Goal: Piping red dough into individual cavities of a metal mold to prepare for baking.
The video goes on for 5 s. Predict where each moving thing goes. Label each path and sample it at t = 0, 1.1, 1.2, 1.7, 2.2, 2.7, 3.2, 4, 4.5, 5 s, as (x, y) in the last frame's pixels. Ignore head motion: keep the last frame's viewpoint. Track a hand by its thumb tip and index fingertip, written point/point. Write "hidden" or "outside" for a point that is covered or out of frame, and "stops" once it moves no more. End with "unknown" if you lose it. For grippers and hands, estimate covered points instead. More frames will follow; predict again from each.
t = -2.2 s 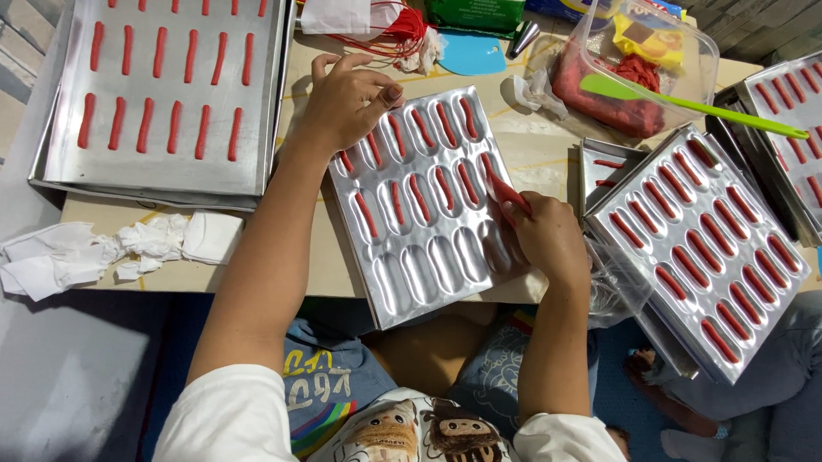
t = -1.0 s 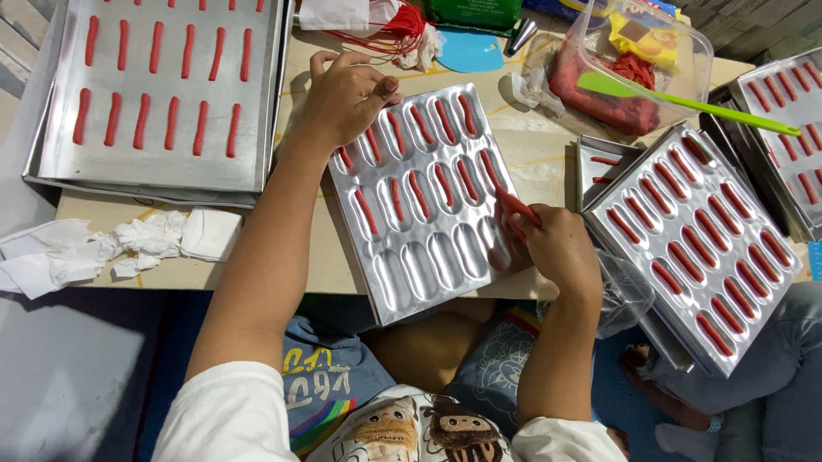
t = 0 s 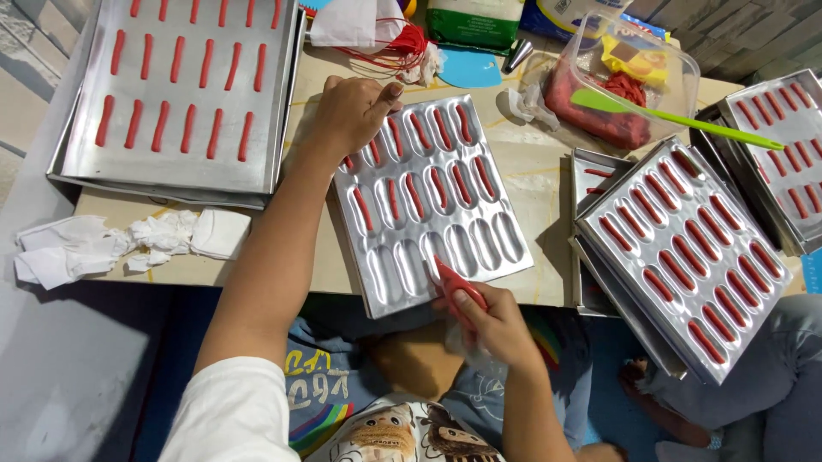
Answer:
metal mold tray with oval cavities: (432, 204) (434, 187) (440, 191) (443, 168) (449, 159) (455, 157) stops
clear piping bag of red dough: (464, 302) (468, 290) (470, 288) (474, 278) (484, 266) (470, 253) (441, 240) (432, 233) (434, 237) (437, 243)
left hand: (402, 86)/(398, 113) (376, 51)/(371, 58) (377, 50)/(362, 110) (329, 36)/(370, 73) (351, 59)/(362, 50) (363, 62)/(376, 68) (366, 60)/(374, 59) (365, 62)/(379, 74) (367, 61)/(386, 109) (366, 61)/(389, 102)
right hand: (455, 293)/(440, 292) (461, 277)/(452, 296) (465, 273)/(457, 301) (471, 266)/(450, 268) (471, 266)/(465, 249) (457, 247)/(467, 267) (442, 246)/(446, 256) (427, 233)/(445, 255) (443, 243)/(449, 263) (435, 247)/(453, 269)

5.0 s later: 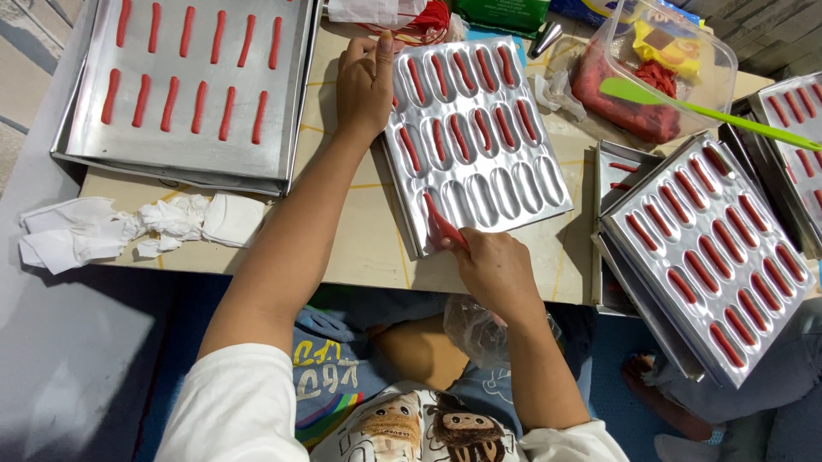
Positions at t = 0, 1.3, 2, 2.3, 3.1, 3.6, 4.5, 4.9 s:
clear piping bag of red dough: (451, 236) (459, 254) (487, 245) (486, 244) (520, 230) (515, 225) (468, 217) (464, 215)
left hand: (385, 40)/(405, 85) (386, 39)/(403, 96) (395, 50)/(393, 56) (390, 44)/(394, 40) (454, 357)/(441, 347) (474, 338)/(448, 324) (477, 321)/(444, 322) (475, 323)/(444, 318)
right hand: (450, 240)/(466, 263) (451, 256)/(474, 280) (467, 240)/(474, 268) (480, 234)/(455, 222) (531, 217)/(515, 194) (517, 214)/(507, 204) (474, 218)/(479, 234) (473, 213)/(481, 237)

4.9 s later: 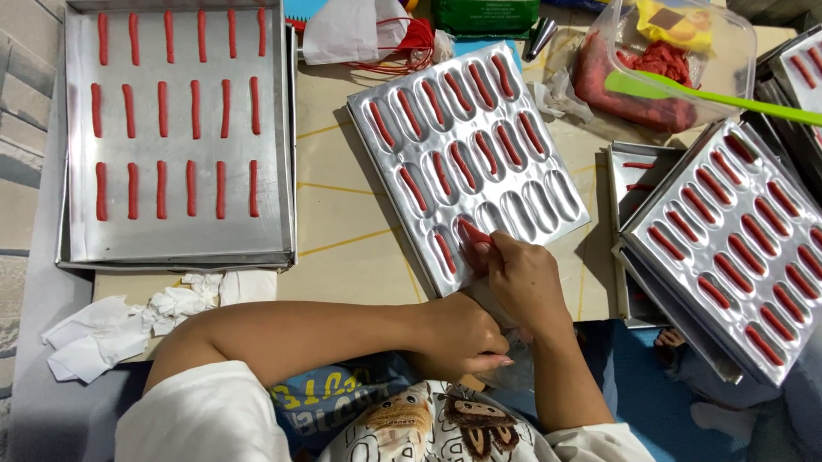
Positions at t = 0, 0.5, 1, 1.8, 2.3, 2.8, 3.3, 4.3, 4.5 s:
clear piping bag of red dough: (478, 248) (475, 246) (480, 254) (486, 262) (491, 269) (494, 274) (503, 286) (489, 236) (477, 232)
left hand: (504, 361)/(471, 356) (503, 359)/(478, 356) (502, 357)/(484, 353) (502, 355)/(481, 354) (500, 354)/(484, 353) (502, 353)/(478, 351) (495, 352)/(476, 350) (501, 280)/(511, 297) (487, 283)/(495, 294)
right hand: (487, 245)/(499, 268) (487, 246)/(497, 269) (498, 258)/(491, 266) (504, 268)/(495, 276) (502, 272)/(496, 284) (499, 274)/(504, 296) (494, 286)/(514, 309) (495, 214)/(482, 224) (474, 233)/(452, 226)

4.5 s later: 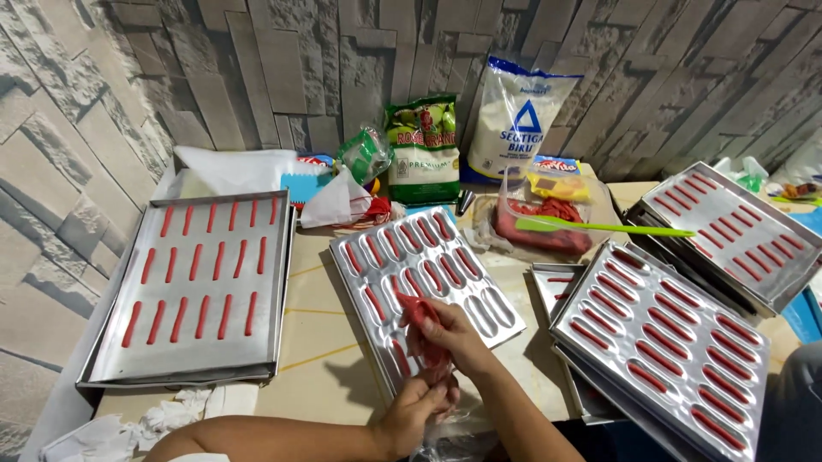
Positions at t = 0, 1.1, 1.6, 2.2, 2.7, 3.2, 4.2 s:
clear piping bag of red dough: (428, 331) (437, 322) (439, 326) (435, 324) (431, 322) (436, 317) (448, 330)
left hand: (448, 383)/(457, 394) (440, 367)/(438, 395) (441, 369)/(438, 398) (442, 372)/(437, 400) (438, 366)/(434, 396) (441, 372)/(438, 400) (454, 377)/(446, 406)
right hand: (417, 325)/(403, 323) (434, 341)/(419, 325) (442, 335)/(424, 314) (424, 345)/(422, 338) (424, 327)/(412, 296) (429, 331)/(420, 324) (445, 334)/(439, 320)

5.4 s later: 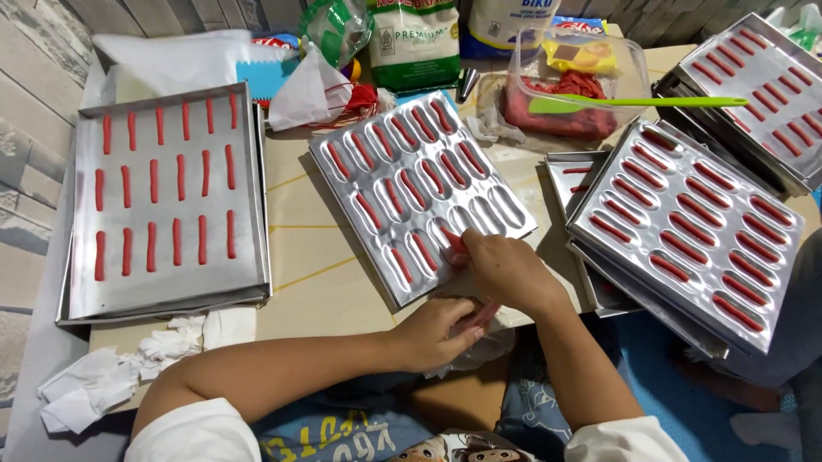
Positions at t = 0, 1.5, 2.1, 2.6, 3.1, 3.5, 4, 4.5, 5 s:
clear piping bag of red dough: (467, 263) (471, 272) (477, 277) (481, 279) (483, 283) (507, 261) (481, 248) (480, 247) (485, 252)
left hand: (484, 329)/(461, 330) (484, 331)/(469, 330) (485, 336)/(482, 327) (486, 337)/(485, 326) (488, 338)/(474, 329) (484, 339)/(485, 325) (484, 338)/(489, 315) stops
right hand: (475, 256)/(471, 257) (473, 262)/(480, 274) (480, 266)/(486, 281) (483, 271)/(485, 284) (476, 280)/(485, 295) (495, 254)/(499, 260) (490, 237)/(480, 239) (494, 238)/(480, 235) (499, 240)/(484, 237)

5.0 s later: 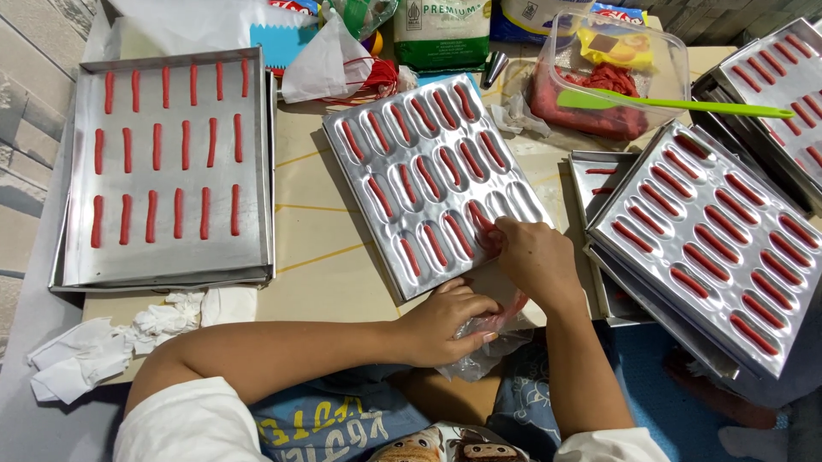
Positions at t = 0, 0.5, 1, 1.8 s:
clear piping bag of red dough: (500, 249) (508, 255) (511, 261) (516, 266)
right hand: (515, 238)/(500, 233) (520, 249)/(507, 246) (521, 257)/(509, 258) (522, 261)/(511, 260)

